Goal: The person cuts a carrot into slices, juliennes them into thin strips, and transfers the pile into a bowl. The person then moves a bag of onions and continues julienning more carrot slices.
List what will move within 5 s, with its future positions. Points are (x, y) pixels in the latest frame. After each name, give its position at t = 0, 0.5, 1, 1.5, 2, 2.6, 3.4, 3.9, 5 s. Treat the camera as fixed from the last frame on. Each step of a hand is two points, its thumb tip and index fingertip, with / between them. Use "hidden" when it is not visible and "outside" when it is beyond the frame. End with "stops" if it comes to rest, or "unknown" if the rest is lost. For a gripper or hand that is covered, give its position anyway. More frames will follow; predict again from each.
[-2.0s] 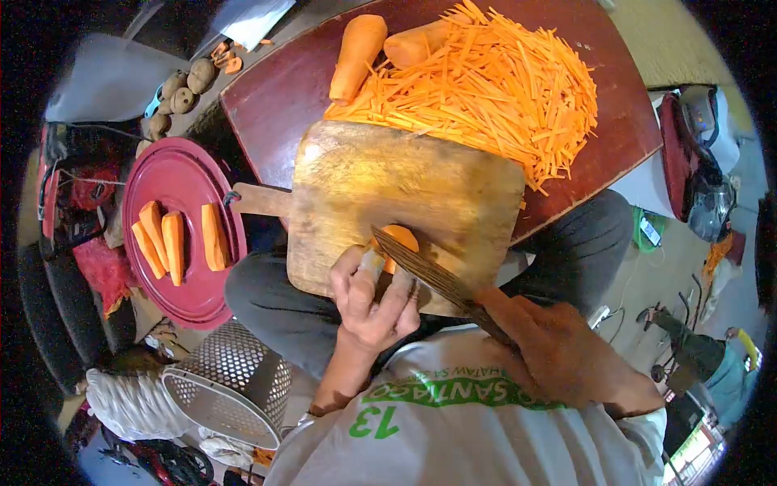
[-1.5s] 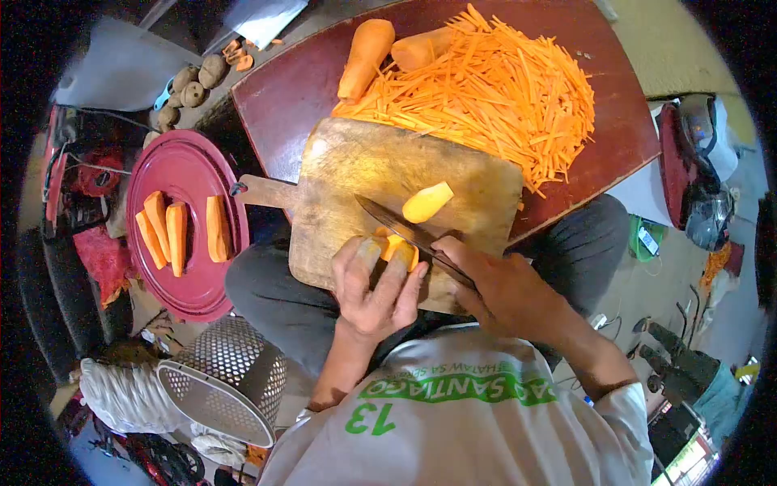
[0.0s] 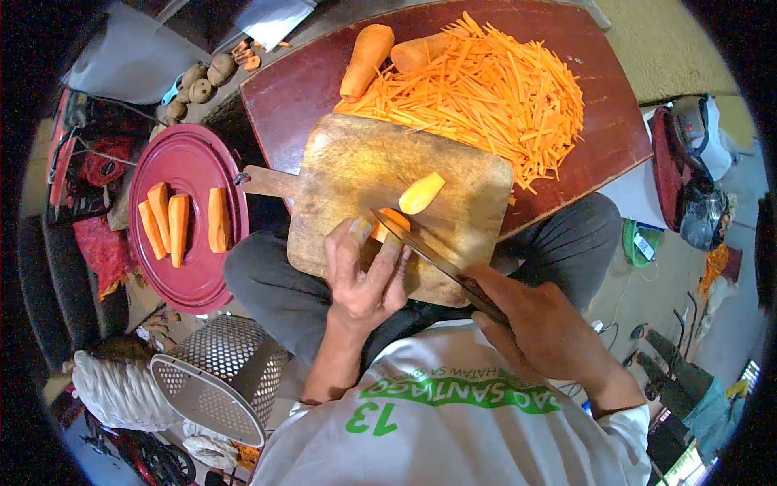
cleaver with patterned blade and wooden handle: (427, 253) (411, 225) (433, 261) (428, 258) (413, 247) (402, 231) (435, 270) (412, 261) (416, 261)
left hand: (399, 254)/(398, 237) (403, 251)/(398, 237) (401, 254)/(399, 241) (396, 256)/(397, 237) (395, 258)/(398, 237) (398, 254)/(397, 242) (394, 277)/(396, 246) (397, 274)/(398, 250) (410, 269)/(402, 251)
right hand: (483, 325)/(474, 268) (451, 272)/(435, 229) (481, 323)/(469, 276) (480, 316)/(468, 269) (462, 295)/(442, 245) (435, 272)/(419, 227) (484, 329)/(475, 282) (468, 326)/(460, 279) (474, 325)/(464, 277)

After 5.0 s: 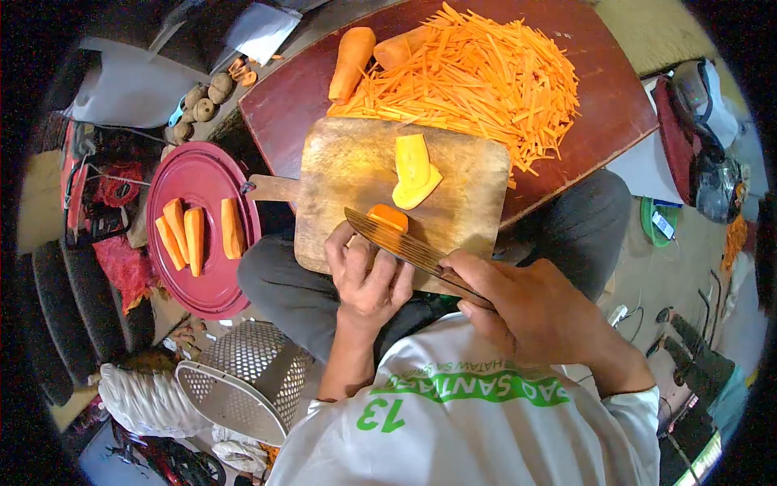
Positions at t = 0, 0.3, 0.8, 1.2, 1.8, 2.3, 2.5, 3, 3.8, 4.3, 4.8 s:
cleaver with patterned blade and wooden handle: (407, 249) (399, 241) (391, 228) (398, 231) (417, 266) (401, 255) (397, 251) (397, 221) (396, 249) (393, 225) (390, 254)
left hand: (408, 259)/(396, 241) (404, 255)/(392, 240) (401, 249)/(392, 233) (396, 247)/(391, 235) (392, 267)/(386, 245) (393, 266)/(390, 243) (398, 267)/(389, 241) (386, 249)/(385, 234) (390, 267)/(387, 242) (381, 263)/(379, 240) (390, 269)/(384, 244)
right hand: (470, 310)/(456, 262) (462, 298)/(447, 249) (436, 276)/(425, 235) (433, 266)/(431, 234) (476, 320)/(467, 281) (467, 318)/(455, 274) (464, 313)/(450, 267) (440, 267)/(427, 229) (453, 302)/(439, 258) (439, 270)/(423, 230) (448, 311)/(432, 261)

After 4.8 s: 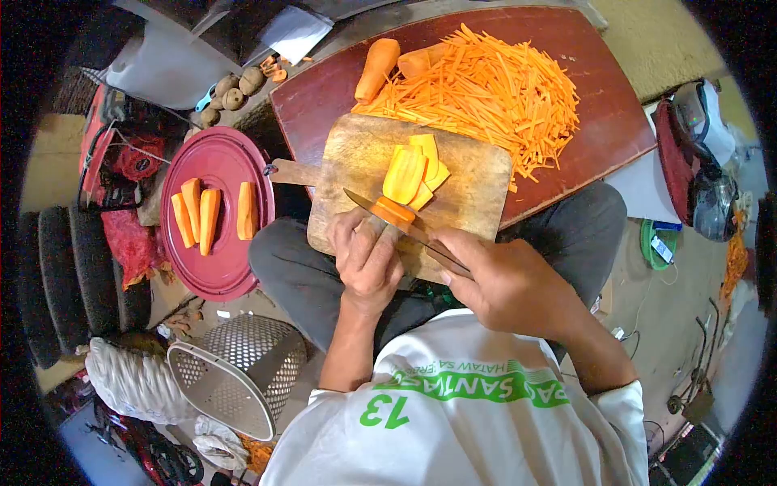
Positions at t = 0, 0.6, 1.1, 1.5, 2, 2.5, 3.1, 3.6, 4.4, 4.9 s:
left hand: (398, 250)/(395, 222) (391, 239)/(395, 222) (395, 246)/(391, 219) (397, 251)/(392, 225) (391, 242)/(390, 219) (392, 250)/(389, 225) (391, 242)/(390, 220) (390, 236)/(387, 221) (392, 233)/(388, 219) (397, 231)/(387, 217)
right hand: (450, 283)/(438, 235) (447, 257)/(439, 225) (443, 270)/(430, 225) (445, 276)/(434, 239) (447, 268)/(437, 228) (444, 280)/(433, 236) (435, 249)/(426, 216) (446, 257)/(428, 227) (446, 275)/(439, 238) (438, 259)/(434, 232)

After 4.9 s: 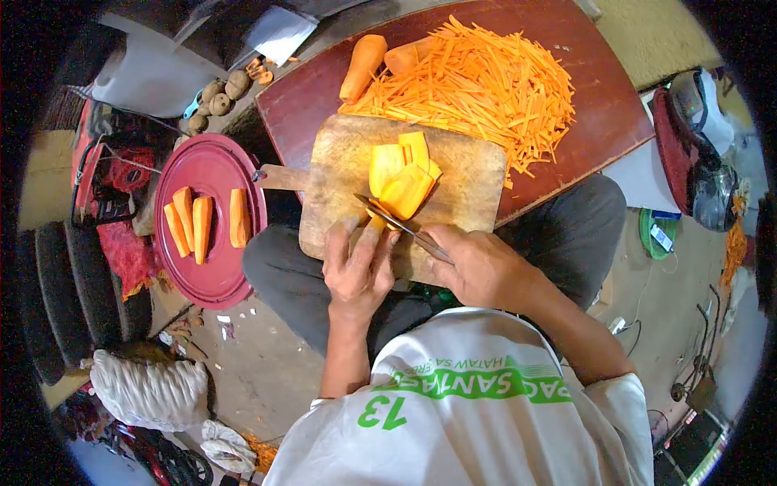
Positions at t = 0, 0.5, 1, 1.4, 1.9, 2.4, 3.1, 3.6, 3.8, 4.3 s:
cleaver with patterned blade and wooden handle: (401, 226) (408, 227) (400, 242) (416, 226) (407, 234) (416, 230) (398, 243) (396, 226) (393, 220) (437, 185)
right hand: (433, 263)/(427, 235) (443, 272)/(433, 237) (439, 289)/(430, 250) (450, 279)/(438, 241) (443, 288)/(435, 253) (453, 281)/(441, 243) (447, 292)/(435, 251) (432, 263)/(422, 230) (430, 252)/(424, 226) (473, 223)/(463, 221)

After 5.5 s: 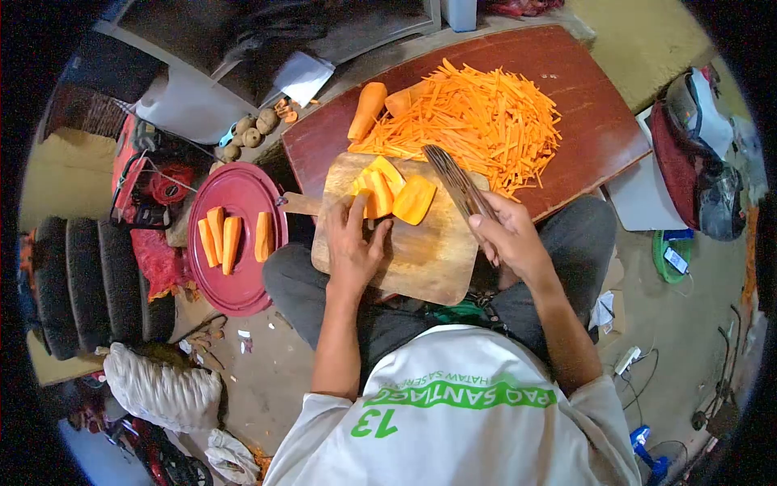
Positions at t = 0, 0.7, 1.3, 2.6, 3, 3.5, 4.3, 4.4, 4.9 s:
cleaver with patterned blade and wooden handle: (460, 191) (436, 182) (443, 185) stops
peeled carrot chunk: (365, 202) (363, 185) (364, 196) stops
left hand: (386, 224)/(368, 192) (368, 192)/(362, 153) (358, 173)/(351, 162) (361, 171)/(357, 167) stops
right hand: (469, 217)/(461, 202) (465, 222)/(461, 201) (580, 201)/(589, 191) (579, 197)/(580, 198) (579, 198)/(582, 197) (581, 196)/(583, 197) (581, 195)/(583, 200) stops

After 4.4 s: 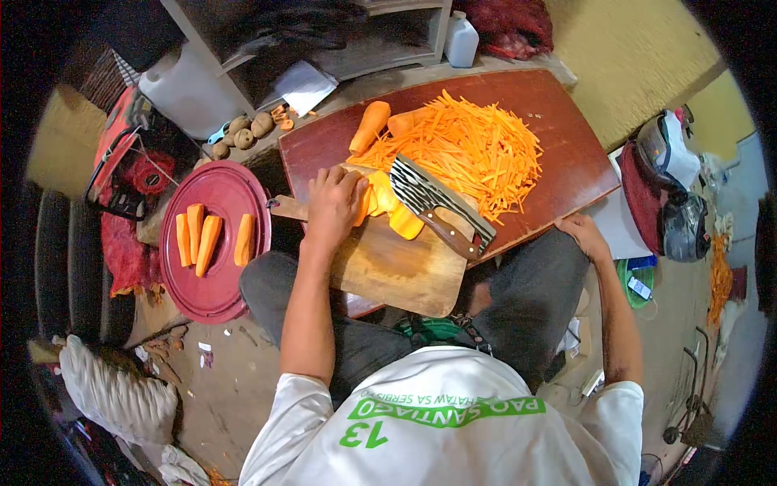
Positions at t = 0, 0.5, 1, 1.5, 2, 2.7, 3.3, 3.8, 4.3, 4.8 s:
left hand: (363, 184)/(358, 178) (363, 184)/(358, 176) (362, 184)/(357, 177) (363, 185)/(358, 178) (363, 184)/(358, 177) (364, 184)/(358, 178) (364, 185)/(357, 177) (363, 184)/(356, 177) (414, 120)/(414, 112) (452, 94)/(442, 84)
right hand: (558, 223)/(561, 232) (558, 222)/(561, 231) (557, 221)/(560, 231) (558, 221)/(561, 229) (559, 221)/(561, 229) (559, 222)/(562, 227) (574, 215)/(574, 221) (559, 224)/(565, 216) (565, 224)/(570, 213) (533, 71)/(530, 69)

